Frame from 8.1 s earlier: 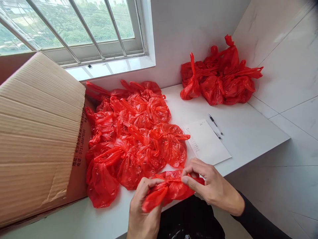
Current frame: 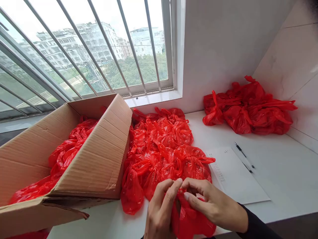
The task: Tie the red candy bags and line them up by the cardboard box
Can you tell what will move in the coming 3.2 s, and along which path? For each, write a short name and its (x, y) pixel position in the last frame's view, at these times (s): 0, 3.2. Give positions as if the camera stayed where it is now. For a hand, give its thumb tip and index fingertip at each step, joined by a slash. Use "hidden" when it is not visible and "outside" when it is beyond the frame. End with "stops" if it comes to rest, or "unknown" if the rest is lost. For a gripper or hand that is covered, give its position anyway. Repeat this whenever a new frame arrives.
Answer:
red plastic candy bag: (191, 216) (140, 112)
left hand: (175, 198)/(182, 182) (143, 109)/(138, 105)

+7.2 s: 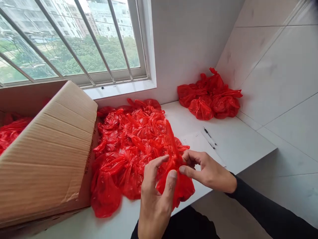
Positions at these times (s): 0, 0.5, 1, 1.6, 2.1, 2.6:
red plastic candy bag: (177, 179) (172, 192) (170, 188) (167, 186) (168, 187) (170, 180)
left hand: (170, 172)/(165, 162) (158, 172)/(156, 173) (160, 183)/(160, 177) (160, 188)/(155, 179) (152, 187)/(148, 186) (146, 192)/(141, 192)
right hand: (179, 169)/(188, 169) (175, 183)/(182, 189) (175, 182)/(183, 187) (177, 176)/(181, 174) (181, 174)/(180, 171) (191, 190)/(187, 181)

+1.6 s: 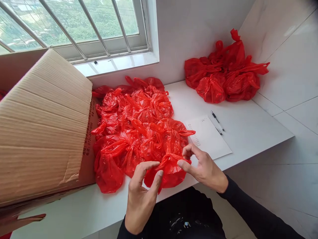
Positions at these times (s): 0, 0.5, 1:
left hand: (160, 173)/(155, 164) (152, 173)/(147, 170) (144, 178)/(140, 177)
right hand: (179, 162)/(183, 159) (183, 160)/(182, 157) (195, 181)/(192, 174)

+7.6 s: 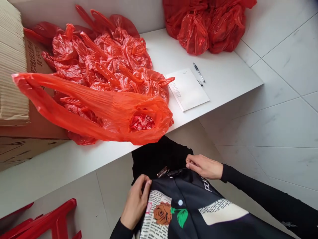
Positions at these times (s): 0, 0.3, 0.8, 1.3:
red plastic candy bag: (139, 119) (139, 119) (134, 129) (124, 128)
left hand: (152, 182)/(150, 190) (137, 171)/(137, 169) (72, 121)/(73, 126) (78, 121)/(52, 97)
right hand: (189, 167)/(191, 171) (186, 158)/(190, 161) (146, 117)/(138, 116) (144, 123)/(140, 121)

